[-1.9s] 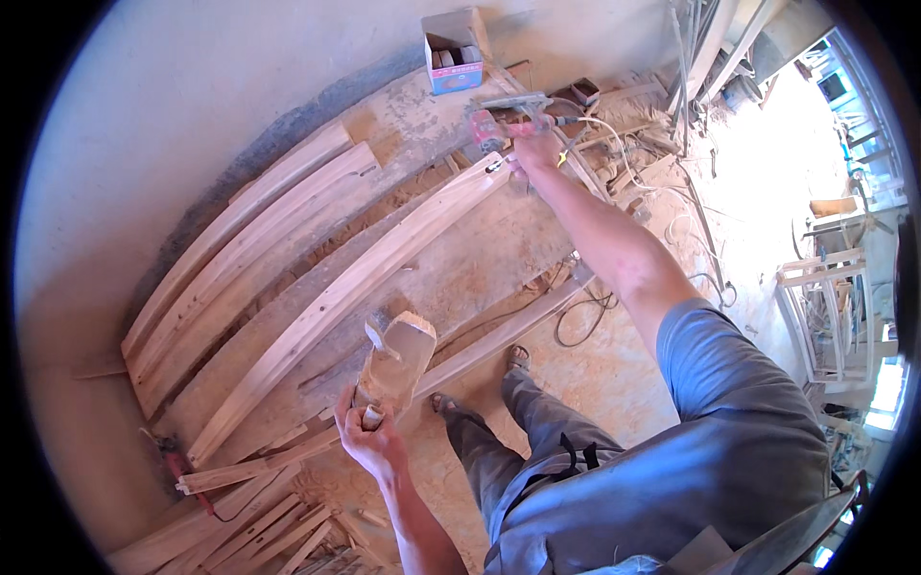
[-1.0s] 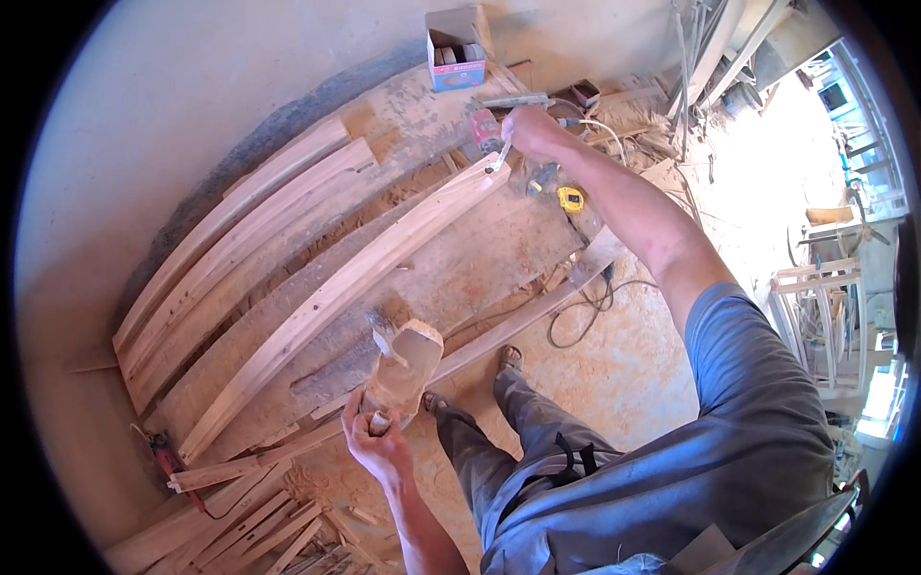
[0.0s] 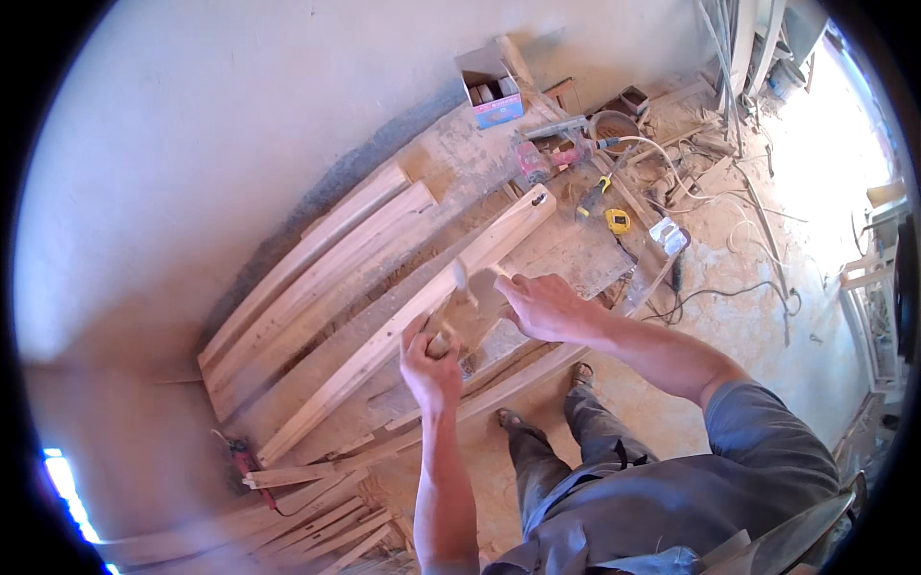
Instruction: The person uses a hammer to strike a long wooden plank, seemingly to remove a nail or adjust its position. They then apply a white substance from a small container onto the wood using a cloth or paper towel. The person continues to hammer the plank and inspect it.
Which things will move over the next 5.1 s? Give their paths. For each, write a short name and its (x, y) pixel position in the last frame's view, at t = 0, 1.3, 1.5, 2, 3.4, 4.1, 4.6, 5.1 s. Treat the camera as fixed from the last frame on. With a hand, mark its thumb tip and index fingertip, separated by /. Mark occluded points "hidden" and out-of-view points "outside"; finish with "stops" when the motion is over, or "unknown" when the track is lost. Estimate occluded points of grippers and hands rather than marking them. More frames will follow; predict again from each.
cut-open plastic glue jug: (466, 319) (460, 179) stops
heavy hammer with wooden handle: hidden (453, 363) (471, 374) (548, 428) (480, 369) (527, 351) (521, 341) (631, 362)
long wooden plank with mortises: (399, 326) (399, 326) (399, 326) (417, 315) (391, 364) (386, 337) (394, 333) (403, 318)
left hand: (455, 342)/(442, 340) (438, 393)/(438, 373) (472, 391)/(469, 389) (326, 384)/(331, 380) (277, 507)/(255, 504) (254, 513)/(249, 478) (256, 504)/(253, 469) (263, 456)/(266, 428)
right hand: (513, 304)/(505, 286) (538, 411)/(535, 406) (491, 403)/(488, 405) (522, 445)/(533, 444) (477, 359)/(476, 332) (524, 334)/(535, 328) (518, 325)/(520, 310) (604, 366)/(602, 358)

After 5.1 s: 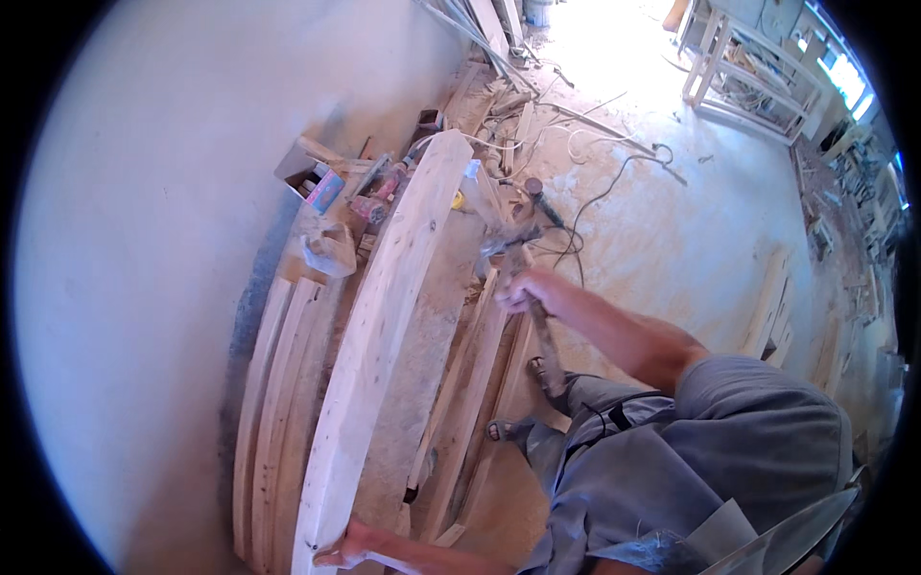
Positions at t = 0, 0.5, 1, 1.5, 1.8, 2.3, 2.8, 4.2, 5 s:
heavy hammer with wooden handle: (521, 270) (448, 118) (493, 119) (521, 94) (555, 113) (571, 119) (532, 106) hidden (545, 122)
long wooden plank with mortises: (353, 388) (363, 391) (375, 391) (391, 411) (410, 419) (407, 424) (409, 459) (382, 548) (416, 427)
wooden frame with tenoned uprights: (472, 395) (472, 395) (475, 381) (487, 386) (490, 394) (490, 403) (488, 404) (451, 527) (501, 403)
left hand: (309, 561)/(300, 540) (313, 547)/(300, 533) (326, 551)/(312, 535) (332, 555)/(316, 539) outside/(334, 556) (377, 571)/(348, 549) outside/(360, 563) (390, 556)/(365, 531) (371, 572)/(369, 564)
right hand: (503, 289)/(499, 287) (470, 129)/(470, 119) (502, 142)/(502, 131) (526, 122)/(529, 111) (554, 144)/(560, 134) (554, 143)/(561, 142) (511, 127)/(522, 125) (445, 146)/(443, 140) (549, 148)/(543, 131)

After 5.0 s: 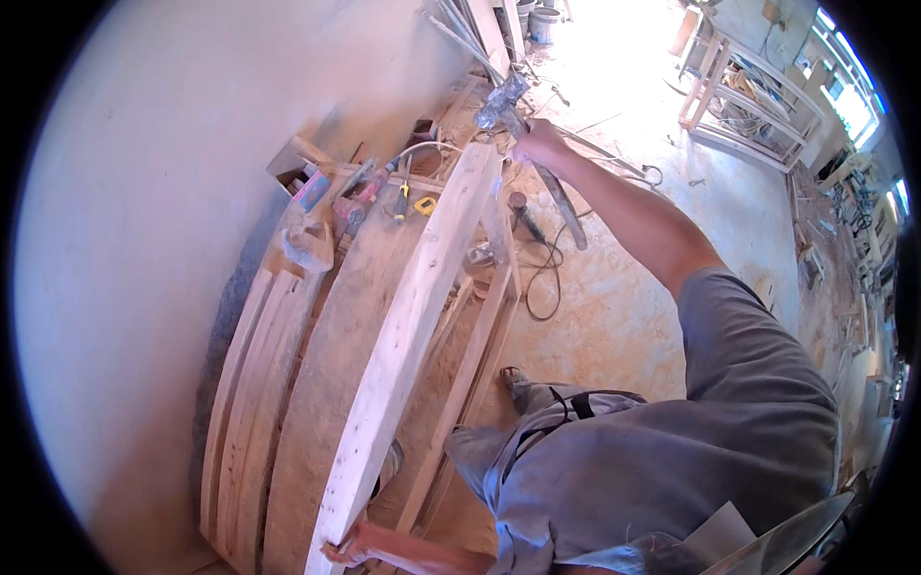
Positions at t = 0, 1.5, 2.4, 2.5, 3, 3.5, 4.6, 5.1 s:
heavy hammer with wooden handle: (518, 128) (539, 151) (520, 470) (502, 472) (413, 526) (441, 554) outside outside
long wooden plank with mortises: (374, 410) (385, 449) (349, 534) (341, 529) outside outside outside outside
wooden frame with tenoned uprights: (456, 395) (454, 402) (397, 562) (397, 560) outside outside outside outside
left hand: (315, 545)/(315, 538) (345, 555)/(338, 554) (351, 528)/(349, 515) (351, 526)/(349, 511) outside outside outside outside
right hand: (519, 153)/(517, 137) (554, 174)/(546, 154) (528, 468)/(541, 466) (511, 474)/(525, 474) (420, 535)/(422, 531) (437, 556)/(439, 551) outside outside

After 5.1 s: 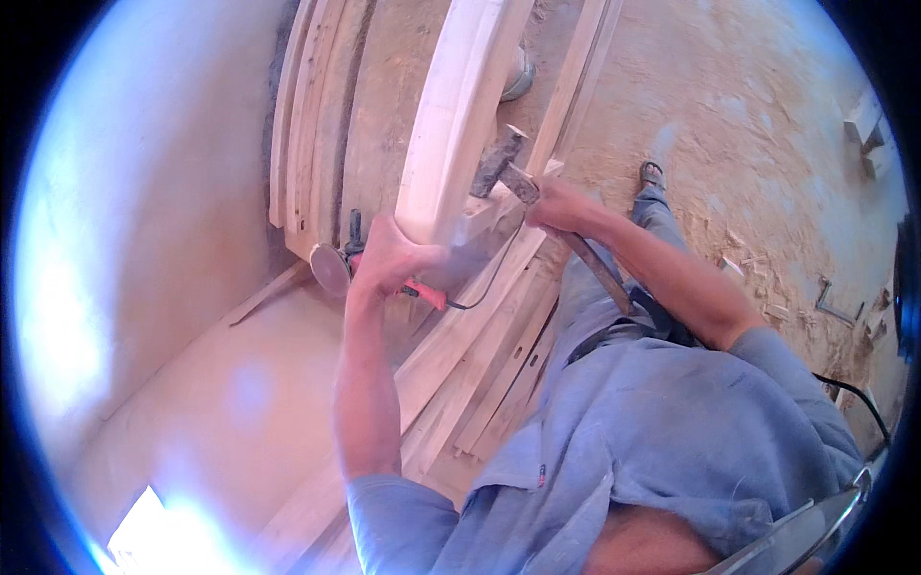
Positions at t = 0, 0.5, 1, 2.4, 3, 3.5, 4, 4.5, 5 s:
heavy hammer with wooden handle: (521, 184) (533, 214) (506, 162) (486, 136) (495, 249) (471, 248) (382, 122) (462, 140) (539, 263)
long wooden plank with mortises: (469, 72) (467, 64) (475, 22) (441, 5) (424, 48) (424, 49) (421, 8) outside (388, 75)
wooden frame with tenoned uprights: (571, 72) (579, 65) (575, 52) (567, 35) (553, 55) (555, 58) (560, 4) (578, 14) (589, 33)
left hand: (446, 250)/(437, 223) (443, 242)/(438, 213) (445, 226)/(439, 198) (424, 219)/(418, 199) (409, 212)/(408, 185) (403, 211)/(402, 197) (405, 211)/(400, 198) (422, 205)/(417, 177) (414, 207)/(376, 180)
right hand: (536, 219)/(535, 211) (554, 250)/(554, 237) (545, 218)/(542, 181) (518, 194)/(511, 149) (532, 279)/(530, 261) (495, 274)/(496, 261) (464, 171)/(445, 137) (509, 187)/(501, 161) (561, 287)/(553, 271)

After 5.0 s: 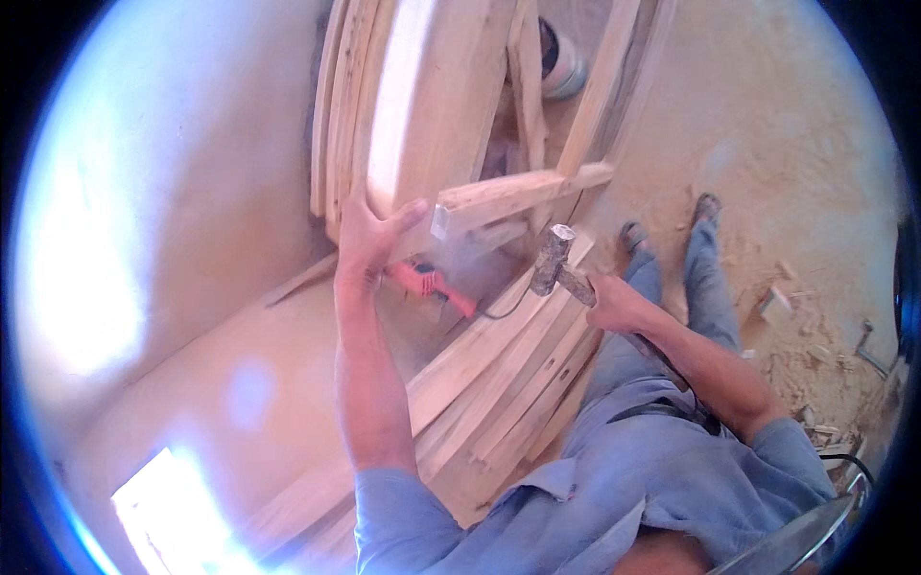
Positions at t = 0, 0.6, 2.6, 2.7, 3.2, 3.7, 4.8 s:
heavy hammer with wooden handle: (573, 280) (523, 288) (563, 179) (562, 188) (648, 224) (527, 192) (480, 181)
long wooden plank with mortises: (404, 65) (341, 84) (486, 34) (487, 49) (463, 89) (467, 30) (422, 47)
left hand: (426, 212)/(393, 178) (337, 206)/(371, 185) (446, 299)/(422, 208) (463, 277)/(437, 212) (508, 237)/(436, 216) (541, 223)/(447, 208) (510, 226)/(456, 199)
right hand: (592, 310)/(588, 291) (551, 312)/(542, 296) (596, 220)/(593, 211) (591, 227)/(591, 215) (660, 288)/(670, 255) (583, 263)/(565, 196) (544, 241)/(528, 192)

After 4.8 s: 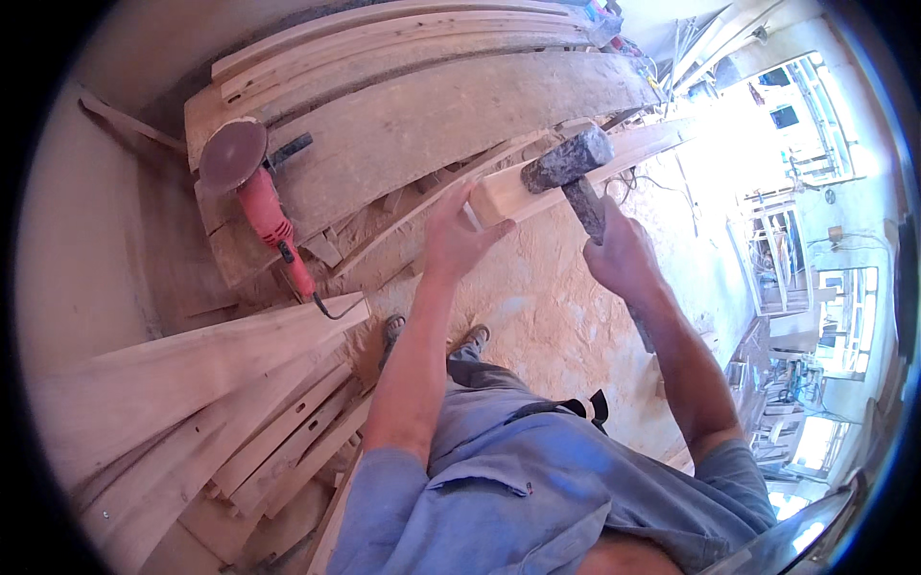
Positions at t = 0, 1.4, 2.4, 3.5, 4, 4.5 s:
heavy hammer with wooden handle: (581, 196) (551, 216) (639, 359) (679, 334) (693, 324) (741, 251)
long wooden plank with mortises: (622, 145) (604, 161) (678, 131) (687, 172) (703, 194) (729, 194)
wooden frame with tenoned uprights: hidden hidden (620, 194) (644, 227) (665, 233) (692, 221)
left hand: (508, 228)/(476, 185) (478, 253)/(444, 215) (636, 153)/(632, 120) (684, 214)/(673, 182) (699, 211)/(704, 179) (731, 205)/(729, 188)
right hand: (597, 240)/(600, 218) (566, 260)/(571, 239) (636, 379)/(633, 380) (677, 343)/(676, 344) (693, 333)/(691, 334) (742, 259)/(739, 257)

